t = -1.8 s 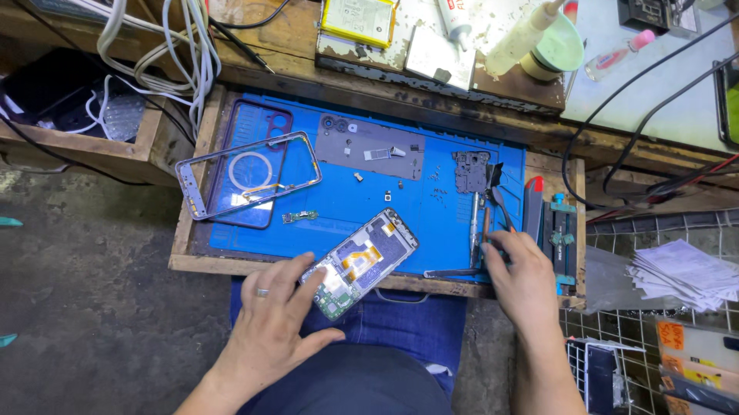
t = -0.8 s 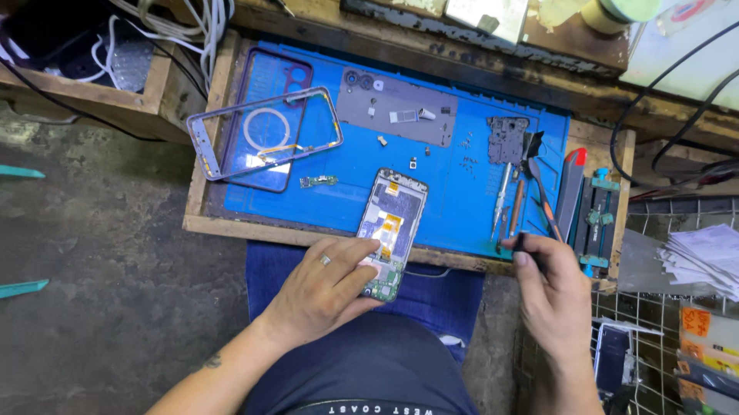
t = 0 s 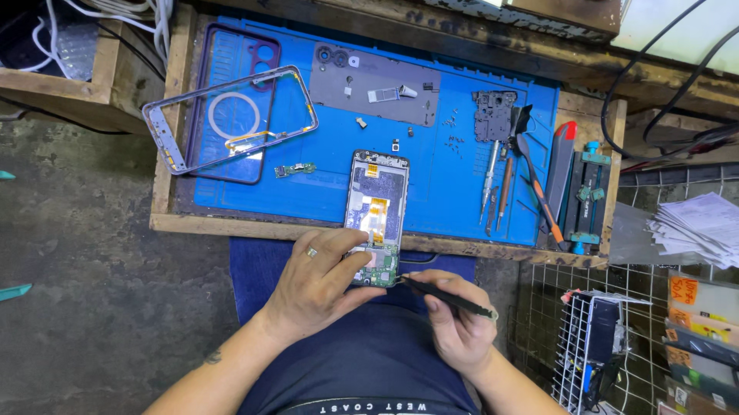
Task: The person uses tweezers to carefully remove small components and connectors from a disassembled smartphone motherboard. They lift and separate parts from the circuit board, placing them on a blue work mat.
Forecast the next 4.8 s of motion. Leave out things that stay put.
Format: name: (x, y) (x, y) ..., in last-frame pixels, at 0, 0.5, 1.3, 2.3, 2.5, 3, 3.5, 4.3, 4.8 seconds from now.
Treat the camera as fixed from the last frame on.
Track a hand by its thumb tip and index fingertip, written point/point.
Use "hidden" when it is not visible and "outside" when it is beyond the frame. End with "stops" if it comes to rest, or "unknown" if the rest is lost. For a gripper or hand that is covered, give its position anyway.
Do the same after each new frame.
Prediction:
black tweezers: (448, 297) (445, 297) (437, 265) (439, 292) (420, 302) (420, 290) (423, 292) (446, 271) hidden
left hand: (376, 296)/(366, 258) (376, 298)/(364, 262) (376, 296)/(363, 263) (374, 297)/(362, 260) (373, 296)/(363, 259) (374, 297)/(364, 258) (373, 296)/(363, 258) (372, 298)/(358, 250) (367, 294)/(362, 233)
right hand: (432, 300)/(444, 283) (425, 297)/(437, 280) (426, 275)/(427, 258) (419, 294)/(430, 276) (399, 302)/(410, 286) (404, 295)/(410, 279) (406, 295)/(414, 280) (428, 273)/(431, 260) (402, 280)/(384, 250)

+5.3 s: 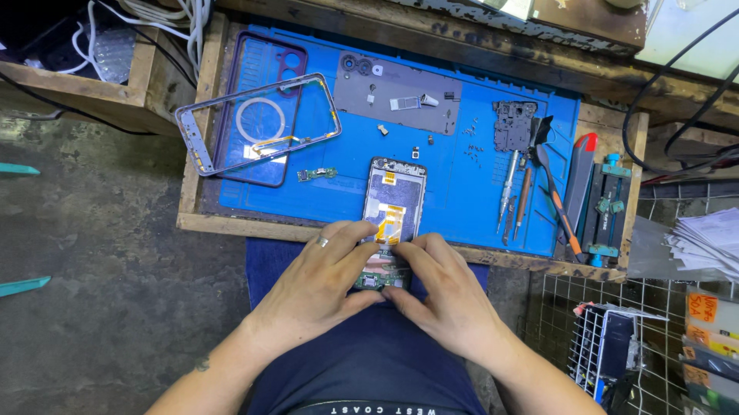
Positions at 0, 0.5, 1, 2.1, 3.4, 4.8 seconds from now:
disassembled smartphone with green motherboard: (390, 226) (394, 224) (380, 202) (383, 224) (425, 282) (398, 273)
black tweezers: hidden hidden hidden hidden (487, 210) (470, 234)
left hand: (376, 302)/(380, 242) (373, 300)/(383, 243) (374, 279)/(375, 250) (387, 301)/(383, 246) (440, 268)/(441, 264) (397, 258)/(390, 209)
right hand: (392, 292)/(397, 247) (395, 298)/(394, 246) (402, 280)/(406, 259) (421, 287)/(428, 252) (463, 223)/(449, 206) (450, 235)/(460, 220)

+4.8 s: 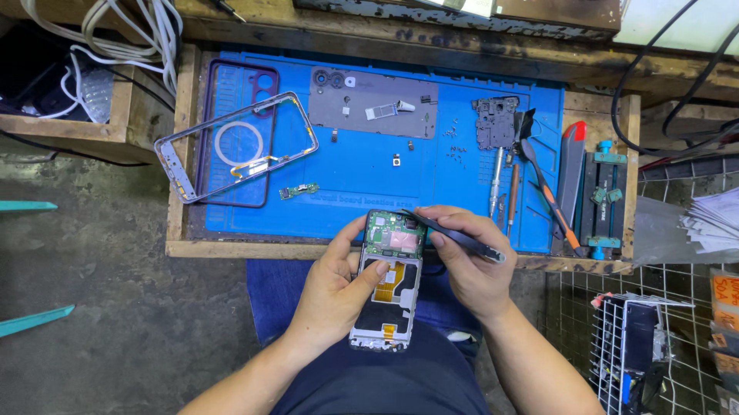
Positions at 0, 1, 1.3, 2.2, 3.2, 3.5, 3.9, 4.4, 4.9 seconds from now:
disassembled smartphone with green motherboard: (388, 280) (388, 281) (389, 280) (387, 280) (386, 293) (390, 293) (396, 295) (399, 301) (401, 302)
black tweezers: (455, 235) (436, 232) (479, 233) (484, 263) (485, 262) (485, 265) (481, 297) stops
left hand: (385, 265)/(376, 217) (384, 264)/(379, 219) (385, 265)/(380, 217) (381, 264)/(375, 217) (381, 269)/(383, 224) (383, 268)/(386, 224) (389, 272)/(390, 224) (396, 278)/(403, 231) (397, 278)/(407, 232)
right hand: (436, 238)/(443, 222) (419, 234)/(418, 218) (457, 236)/(466, 222) (463, 264)/(472, 255) (470, 265)/(482, 256) (469, 267)/(481, 258) (464, 284)/(476, 281) (467, 292)/(481, 287) (468, 292)/(483, 289)

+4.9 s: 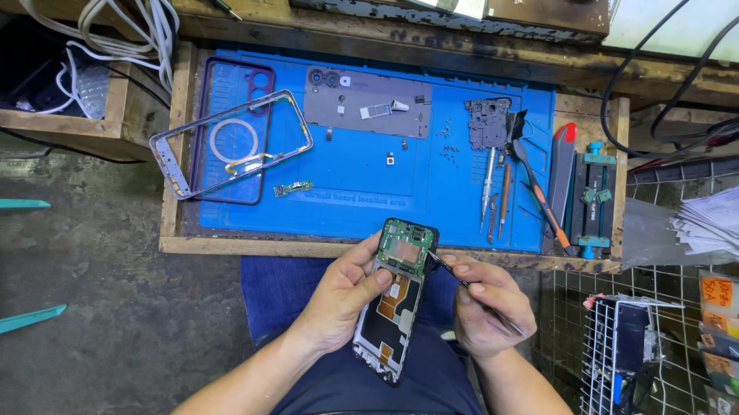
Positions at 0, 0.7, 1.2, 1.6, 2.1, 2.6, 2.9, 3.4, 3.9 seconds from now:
disassembled smartphone with green motherboard: (395, 299) (405, 300) (385, 275) (381, 273) (380, 272) (380, 279) stops
black tweezers: (475, 294) (483, 314) (473, 300) (464, 304) (445, 297) (446, 294) (440, 286) (438, 284) (435, 282)
left hand: (390, 274)/(401, 229) (392, 279)/(408, 235) (424, 273)/(378, 202) (422, 272)/(372, 201) (420, 272)/(371, 202) (420, 277)/(379, 205) (419, 278)/(389, 209) (417, 269)/(392, 211) (413, 264)/(392, 237)
right hand: (461, 289)/(476, 285) (463, 310)/(479, 302) (460, 296)/(474, 294) (447, 294)/(460, 293) (435, 291)/(441, 298) (438, 293)/(449, 302) (433, 296)/(439, 303) (428, 292)/(433, 301) (428, 292)/(433, 298)

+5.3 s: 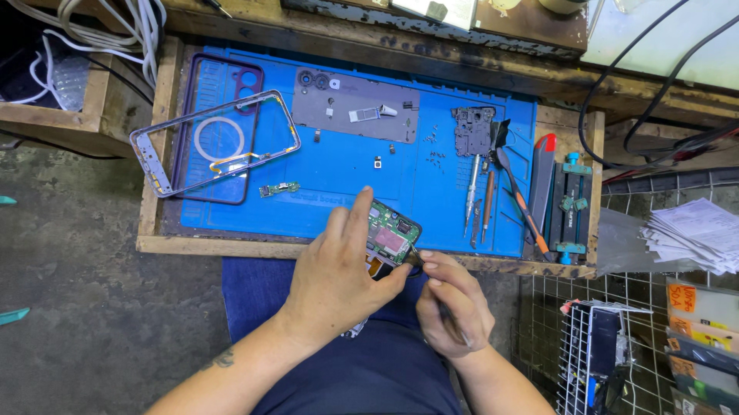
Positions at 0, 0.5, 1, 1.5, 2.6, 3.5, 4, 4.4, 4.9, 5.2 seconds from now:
disassembled smartphone with green motherboard: (369, 265) (371, 268) (369, 266) (363, 280) (360, 264) (362, 257) (344, 247) (372, 248) (370, 274) (365, 290)
black tweezers: (441, 300) (423, 295) (441, 301) (443, 303) (440, 291) (471, 277) (455, 260) (485, 246) (463, 252) (458, 262)
left hand: (406, 272)/(364, 188) (404, 268)/(360, 186) (406, 270)/(363, 187) (402, 285)/(371, 198) (394, 255)/(385, 191) (390, 225)/(397, 180) (346, 189)/(409, 193) (399, 233)/(358, 161) (380, 248)/(355, 203) (372, 254)/(356, 216)
right hand: (425, 283)/(434, 280) (406, 281)/(410, 286) (426, 284)/(433, 280) (426, 299)/(434, 295) (424, 281)/(432, 281) (449, 272)/(464, 264) (437, 259)/(451, 247) (476, 252)/(488, 232) (460, 255)/(463, 236) (449, 264)/(456, 247)

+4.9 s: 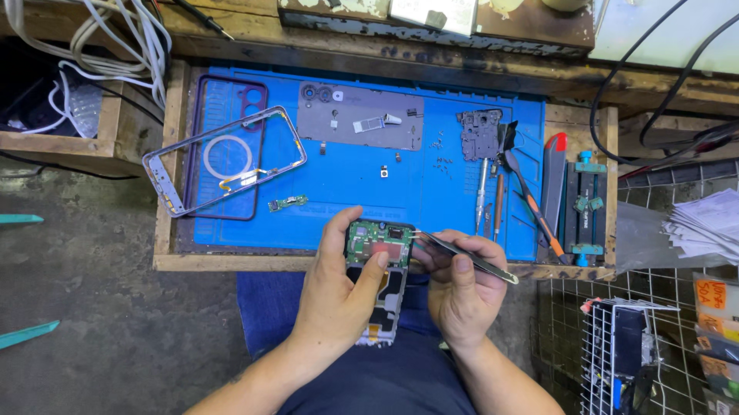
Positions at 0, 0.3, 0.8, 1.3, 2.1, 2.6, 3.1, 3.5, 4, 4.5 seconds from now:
disassembled smartphone with green motherboard: (373, 282) (368, 300) stops
black tweezers: (466, 257) (461, 268) (453, 269) (440, 298) (450, 271) (446, 274) (446, 264) (433, 234) (431, 231) (443, 239)
left hand: (382, 256)/(355, 212) (373, 263)/(356, 226) (372, 270)/(355, 232) (372, 267)/(353, 229) (371, 269)/(354, 231) (372, 274)/(354, 235) (375, 277)/(356, 236) (375, 279)/(359, 238) (376, 277)/(359, 236) (371, 286)/(357, 233)
right hand: (463, 261)/(466, 241) (452, 270)/(459, 252) (435, 269)/(443, 258) (415, 278)/(425, 273) (431, 272)/(439, 259) (429, 276)/(436, 261) (422, 266)/(427, 252) (412, 246)/(412, 235) (412, 240)/(412, 232) (423, 244)/(425, 233)

